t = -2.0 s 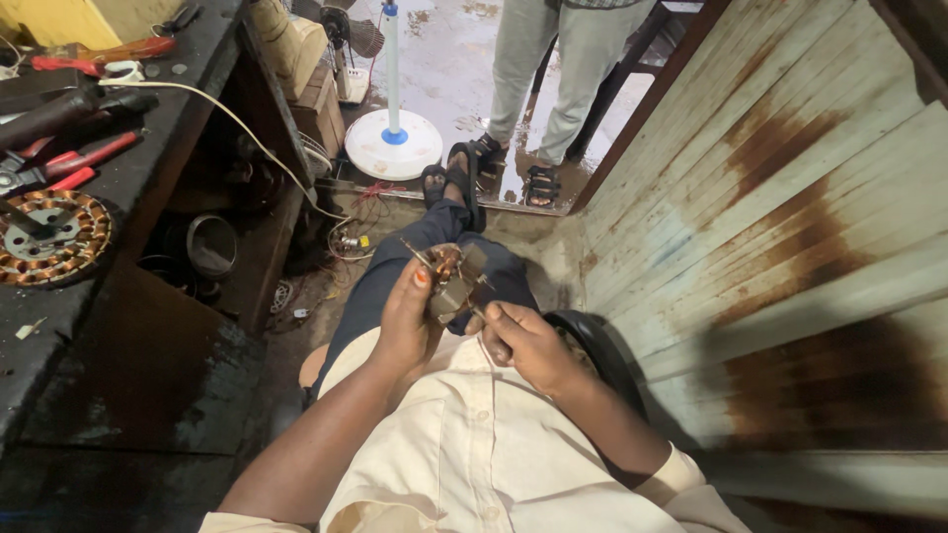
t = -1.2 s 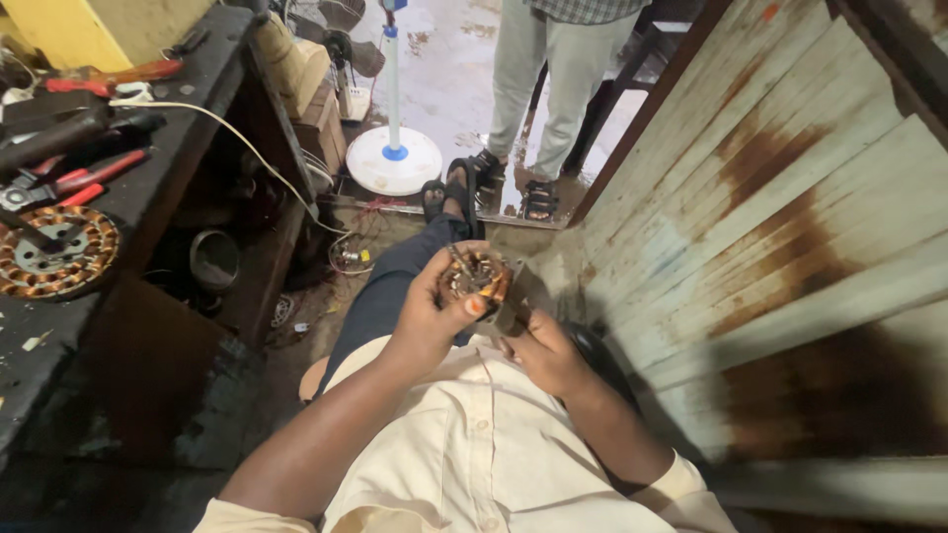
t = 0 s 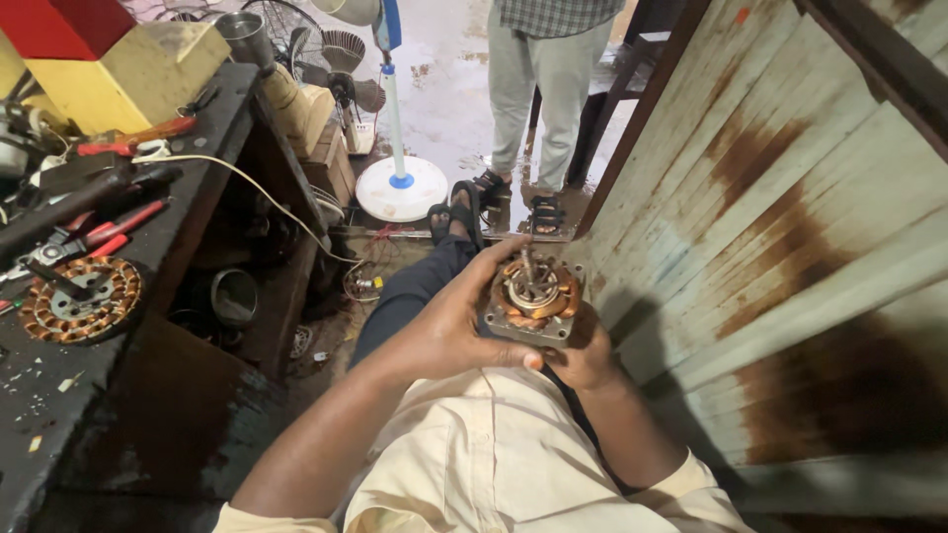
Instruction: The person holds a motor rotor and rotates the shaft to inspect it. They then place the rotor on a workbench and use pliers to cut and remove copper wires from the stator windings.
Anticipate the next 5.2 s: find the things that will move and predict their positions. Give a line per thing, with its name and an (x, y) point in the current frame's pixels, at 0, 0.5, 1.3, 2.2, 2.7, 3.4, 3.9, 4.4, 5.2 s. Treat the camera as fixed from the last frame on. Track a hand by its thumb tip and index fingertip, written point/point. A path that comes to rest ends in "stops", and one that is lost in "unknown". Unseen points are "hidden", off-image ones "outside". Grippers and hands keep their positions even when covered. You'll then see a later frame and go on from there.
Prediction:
square motor with copper windings and shaft: (533, 301) (527, 288) (514, 268) (511, 262) (502, 257) (525, 275) (529, 282) (549, 287) (526, 292)
left hand: (535, 365)/(524, 239) (539, 343)/(526, 243) (531, 319)/(495, 224) (527, 309)/(493, 229) (517, 294)/(488, 233) (533, 325)/(495, 236) (539, 337)/(499, 241) (538, 358)/(517, 245) (530, 335)/(507, 252)
right hand: (548, 320)/(526, 280) (544, 328)/(515, 267) (514, 317)/(513, 269) (515, 290)/(505, 272) (520, 292)/(510, 281) (548, 313)/(539, 257) (553, 326)/(537, 256) (551, 312)/(533, 274) (527, 320)/(524, 276)

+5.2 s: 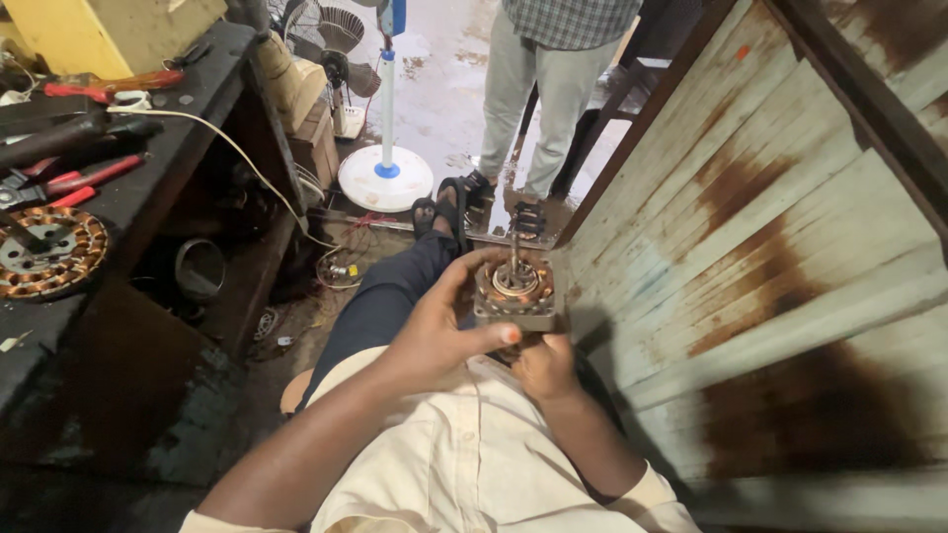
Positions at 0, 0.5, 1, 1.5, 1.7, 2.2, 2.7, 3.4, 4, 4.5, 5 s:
square motor with copper windings and shaft: (515, 292) (514, 293) (508, 302) (505, 293) (501, 291) (492, 287) (458, 271) (440, 258) (434, 258) (440, 257) (427, 252)
left hand: (521, 335)/(502, 250) (506, 335)/(495, 245) (520, 343)/(494, 251) (517, 333)/(494, 252) (514, 328)/(495, 258) (505, 317)/(483, 257) (448, 274)/(449, 252) (414, 253)/(428, 244) (404, 251)/(421, 234) (413, 250)/(428, 235) (391, 249)/(412, 227)
right hand: (512, 320)/(512, 276) (506, 317)/(506, 276) (514, 323)/(512, 274) (511, 317)/(498, 305) (513, 321)/(505, 301) (502, 316)/(493, 295) (474, 321)/(465, 315) (466, 314)/(467, 286) (475, 300)/(476, 283) (475, 305)/(479, 275) (495, 316)/(506, 305)

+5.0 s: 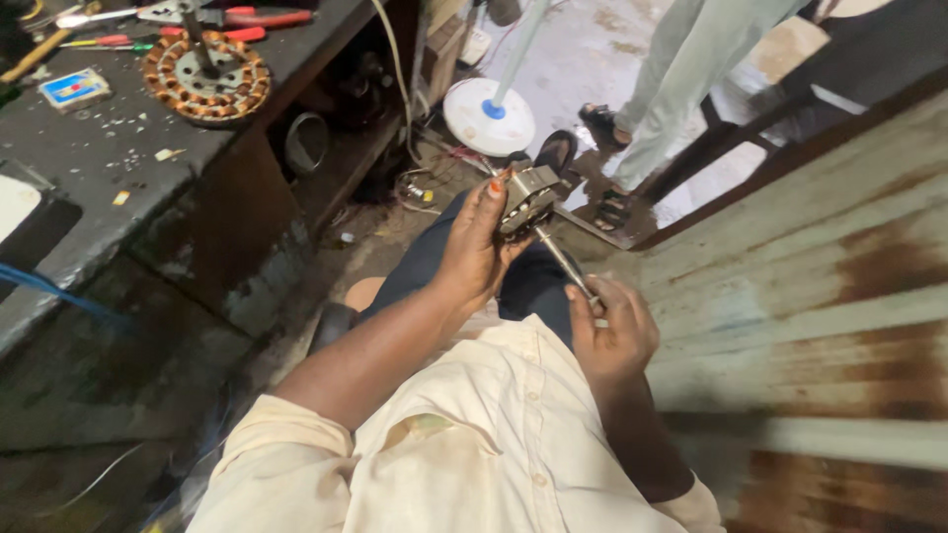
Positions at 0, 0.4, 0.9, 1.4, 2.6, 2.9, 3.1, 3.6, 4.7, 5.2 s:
square motor with copper windings and shaft: (527, 200) (476, 209) (270, 207) (123, 258) hidden hidden hidden hidden outside outside
left hand: (494, 184)/(515, 170) (450, 205)/(463, 187) (223, 217)/(246, 183) (40, 253)/(91, 241) outside outside outside outside outside outside
right hand: (573, 288)/(591, 281) (519, 293)/(534, 300) (368, 280)/(375, 256) (248, 342)/(235, 309) (238, 382)/(201, 345) (249, 381)/(217, 346) (246, 382)/(214, 349) (256, 383)/(228, 353) outside (114, 286)/(68, 245)

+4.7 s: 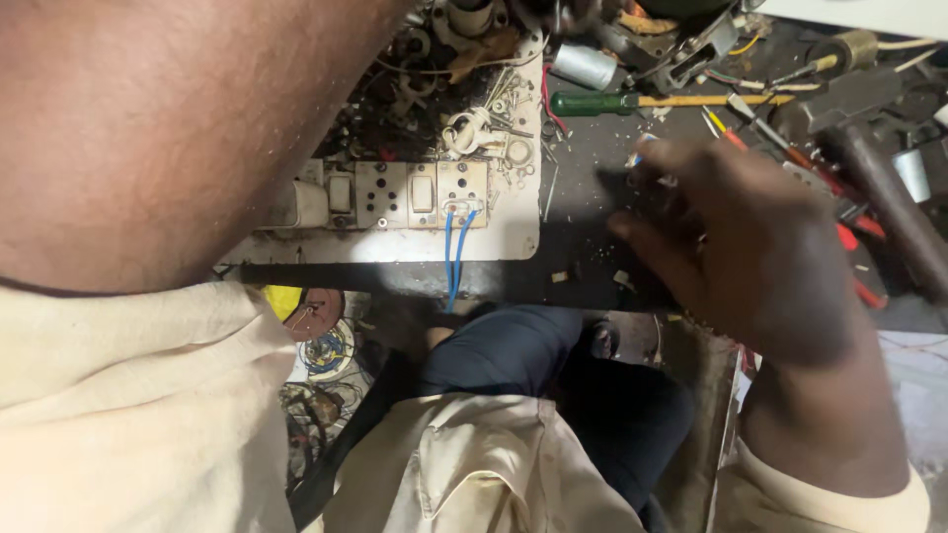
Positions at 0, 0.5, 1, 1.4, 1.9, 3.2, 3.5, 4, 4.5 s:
square motor with copper windings and shaft: (570, 15) (609, 24) hidden hidden hidden hidden hidden hidden (608, 52)
round copper-wound fan stator with shaft: (748, 282) (748, 282) (748, 282) (748, 282) (748, 282) (748, 282) (748, 282) (748, 282) (831, 324)
blue matchbox: (675, 164) (675, 164) (675, 164) (675, 164) (742, 188) (699, 130) stops
left hand: (472, 166)/(444, 46) (501, 168)/(487, 42) (719, 243)/(782, 154) (706, 222)/(733, 176) (692, 183)/(683, 181) unknown
right hand: (625, 226)/(656, 153) (609, 294)/(627, 241) (700, 420)/(721, 401) (699, 451)/(728, 424) (648, 455)/(668, 421) (583, 430)/(593, 398) (564, 425)/(575, 398) (597, 429)/(616, 403) (714, 327)/(831, 299)

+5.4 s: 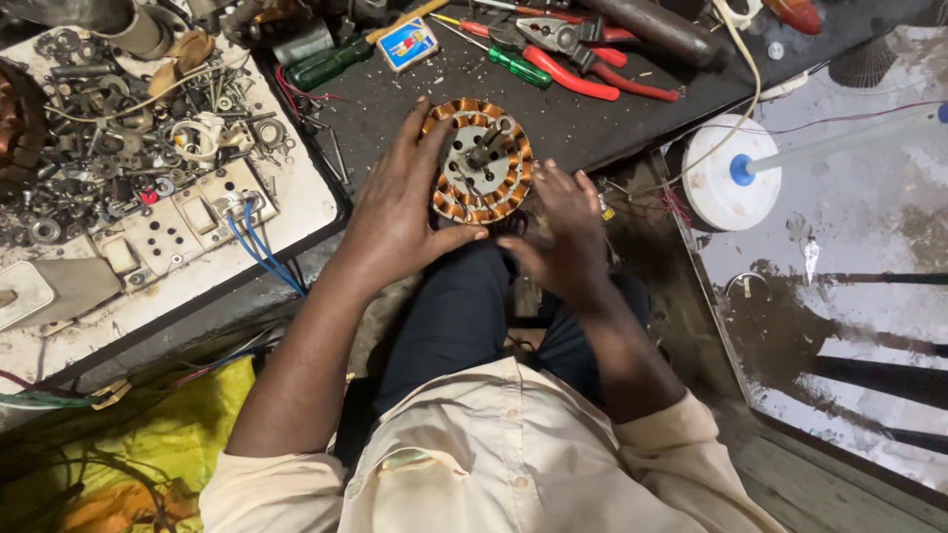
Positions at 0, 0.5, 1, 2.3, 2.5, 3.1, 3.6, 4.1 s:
red-handled wire cutters: (584, 41) (557, 44) (534, 46) (583, 327) (593, 339) (625, 331) (538, 319) (495, 292)
large combination pliers with red grips: (575, 52) (575, 52) (525, 49) (561, 90) stops
left hand: (482, 241)/(441, 112) (472, 246)/(430, 113) (473, 245)/(426, 109) (479, 245)/(437, 111) (483, 203)/(437, 104) (464, 124)/(428, 94) (470, 125)/(435, 103) (467, 118)/(443, 87)
right hand: (511, 233)/(545, 174) (555, 103)/(559, 73) (552, 88)/(563, 73) (603, 344)/(574, 321) (605, 358)/(576, 323) (647, 332)/(617, 321) (558, 316)/(549, 299) (544, 315)/(524, 292)

